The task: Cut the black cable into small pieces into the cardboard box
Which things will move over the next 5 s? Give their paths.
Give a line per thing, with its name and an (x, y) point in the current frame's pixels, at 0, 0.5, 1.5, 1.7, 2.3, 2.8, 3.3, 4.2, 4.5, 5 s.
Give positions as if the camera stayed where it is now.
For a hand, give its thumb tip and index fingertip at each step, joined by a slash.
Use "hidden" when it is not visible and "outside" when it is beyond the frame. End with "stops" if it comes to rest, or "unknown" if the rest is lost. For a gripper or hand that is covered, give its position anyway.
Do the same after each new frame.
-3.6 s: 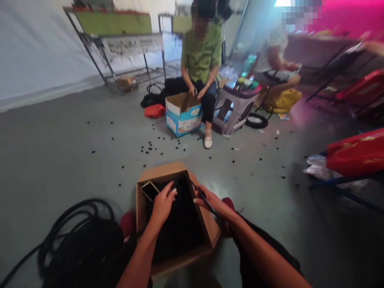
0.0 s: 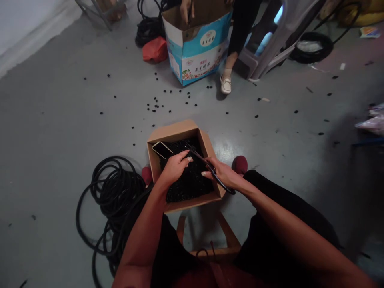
large black scissors: (205, 162) (207, 165) (206, 167) (205, 167) (202, 175) (205, 171) (208, 163) stops
coiled black cable: (117, 193) (122, 190) (131, 186) (131, 187) (129, 186) (126, 187) (125, 190) (130, 186) stops
left hand: (190, 158)/(192, 151) (193, 161)/(197, 157) (194, 163)/(196, 167) (194, 164)/(196, 165) (191, 170)/(191, 175) (191, 164)/(192, 161) (187, 157)/(189, 151) (192, 160)/(194, 157) stops
right hand: (203, 173)/(203, 163) (202, 175)/(203, 163) (206, 175)/(205, 171) (206, 175)/(205, 172) (204, 183)/(203, 181) (203, 177)/(203, 178) (205, 170)/(205, 164) (205, 173)/(204, 166) stops

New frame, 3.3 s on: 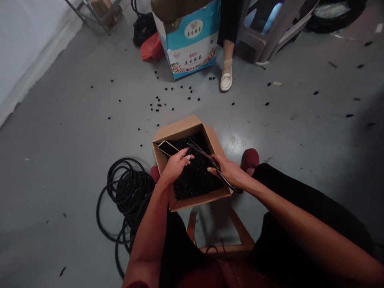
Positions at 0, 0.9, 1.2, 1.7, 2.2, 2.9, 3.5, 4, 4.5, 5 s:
large black scissors: (212, 161) (212, 162) (211, 161) (211, 161) (210, 165) (210, 167) (209, 171) (210, 174) (218, 154) (222, 147)
coiled black cable: (130, 192) (135, 188) (135, 188) (135, 188) (135, 188) (136, 188) (136, 186) (136, 187) (135, 188) (138, 187)
left hand: (189, 156)/(192, 149) (194, 159)/(198, 155) (194, 159)/(199, 155) (195, 159)/(199, 157) (195, 163)/(198, 161) (195, 165)/(196, 169) (195, 168)/(195, 173) (196, 172)/(195, 176) (199, 161)/(200, 153) (208, 167)/(209, 155)
right hand: (209, 168)/(209, 162) (209, 171)/(209, 164) (209, 172)/(209, 163) (208, 173)/(209, 163) (208, 171)/(211, 168) (209, 173)/(212, 170) (211, 175)/(213, 174) (211, 179)/(213, 177) (215, 161)/(215, 156) (215, 160)/(216, 149)

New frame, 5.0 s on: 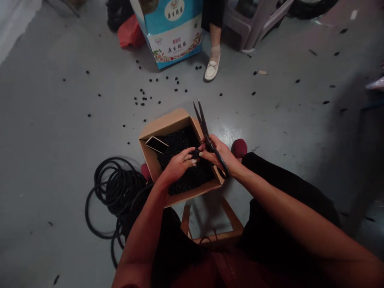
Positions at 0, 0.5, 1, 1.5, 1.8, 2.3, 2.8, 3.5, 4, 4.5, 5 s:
large black scissors: (208, 140) (214, 136) (207, 150) (202, 156) (201, 155) (201, 156) (201, 156) (197, 163) (198, 165) (199, 169) (201, 171)
left hand: (195, 161)/(196, 149) (198, 159)/(201, 158) (178, 148)/(182, 144) (178, 149)/(183, 148) (180, 150)/(184, 146) (180, 152)/(184, 152) (183, 155)/(186, 152) (182, 164)/(180, 168) (184, 167)/(182, 172) unknown
right hand: (200, 154)/(201, 142) (204, 146)/(207, 136) (198, 158)/(201, 149) (196, 165)/(198, 155) (196, 165)/(199, 156) (196, 167)/(198, 157) (196, 167)/(200, 159) (197, 169)/(200, 167) (199, 171)/(201, 169) (200, 175)/(203, 173) (202, 176)/(204, 173)

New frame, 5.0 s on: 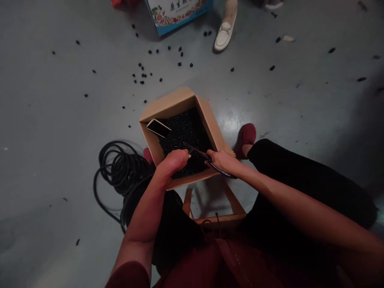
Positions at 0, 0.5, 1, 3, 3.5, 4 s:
large black scissors: (205, 156) (213, 139) (211, 143) (206, 152) (214, 141) (214, 133)
left hand: (189, 155)/(187, 158) (183, 136)/(186, 135) (188, 135)/(190, 131) (191, 148)/(190, 155) (193, 146)/(194, 134) (198, 140)/(199, 136)
right hand: (206, 161)/(209, 159) (207, 145)/(209, 141) (205, 149)/(207, 142) (206, 157)/(209, 154) (209, 146)/(210, 143) (208, 141)/(207, 134)

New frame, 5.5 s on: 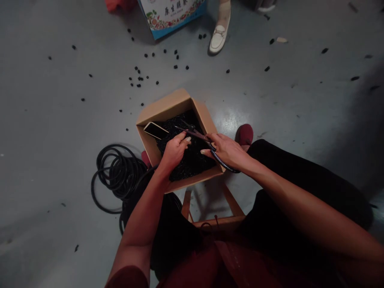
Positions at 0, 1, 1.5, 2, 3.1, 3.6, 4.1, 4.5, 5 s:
large black scissors: (207, 141) (207, 142) (206, 141) (206, 142) (204, 151) (202, 155) (204, 163) (212, 171) (205, 218)
coiled black cable: (121, 175) (121, 176) (122, 175) (123, 174) (122, 176) (121, 176) (118, 180) (103, 197) (52, 287)
left hand: (189, 139)/(193, 135) (188, 139)/(193, 135) (189, 140)/(193, 135) (190, 142)/(195, 138) (189, 150)/(190, 154) (192, 156)/(191, 162) (192, 163)/(193, 168) (143, 158)/(142, 150) outside/(75, 282)
right hand: (203, 150)/(204, 139) (203, 150)/(204, 140) (202, 151)/(205, 140) (200, 153)/(205, 140) (204, 156)/(205, 153) (205, 162)/(207, 158) (205, 169)/(208, 165) (207, 175)/(212, 175) (199, 224)/(202, 221)

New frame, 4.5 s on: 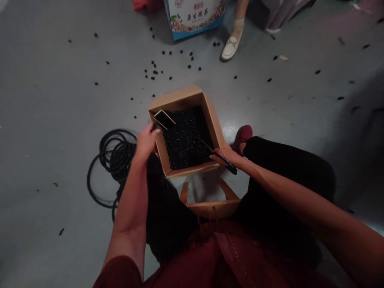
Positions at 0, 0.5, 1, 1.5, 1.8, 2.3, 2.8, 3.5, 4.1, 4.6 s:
large black scissors: (216, 154) (208, 189) (198, 217) (230, 182) (228, 194) (222, 183) (217, 198) (211, 201) (210, 205) (212, 201)
coiled black cable: (119, 158) (82, 208) (74, 258) (105, 231) (103, 247) (101, 233) (96, 230) (102, 222) stops
left hand: (159, 130)/(158, 124) (95, 240)/(97, 214) (178, 238)/(159, 203) (201, 210)/(198, 194) (196, 226)/(198, 219) (203, 207)/(203, 194) (188, 201)/(189, 190) (188, 193)/(187, 183) (191, 196)/(190, 183) (192, 196)/(192, 183)
right hand: (211, 157)/(215, 158) (202, 192)/(204, 193) (187, 243)/(189, 210) (215, 195)/(218, 177) (215, 206)/(216, 187) (209, 192)/(213, 179) (212, 213)/(210, 194) (205, 217)/(203, 194) (203, 222)/(200, 198) (205, 219)/(203, 196)

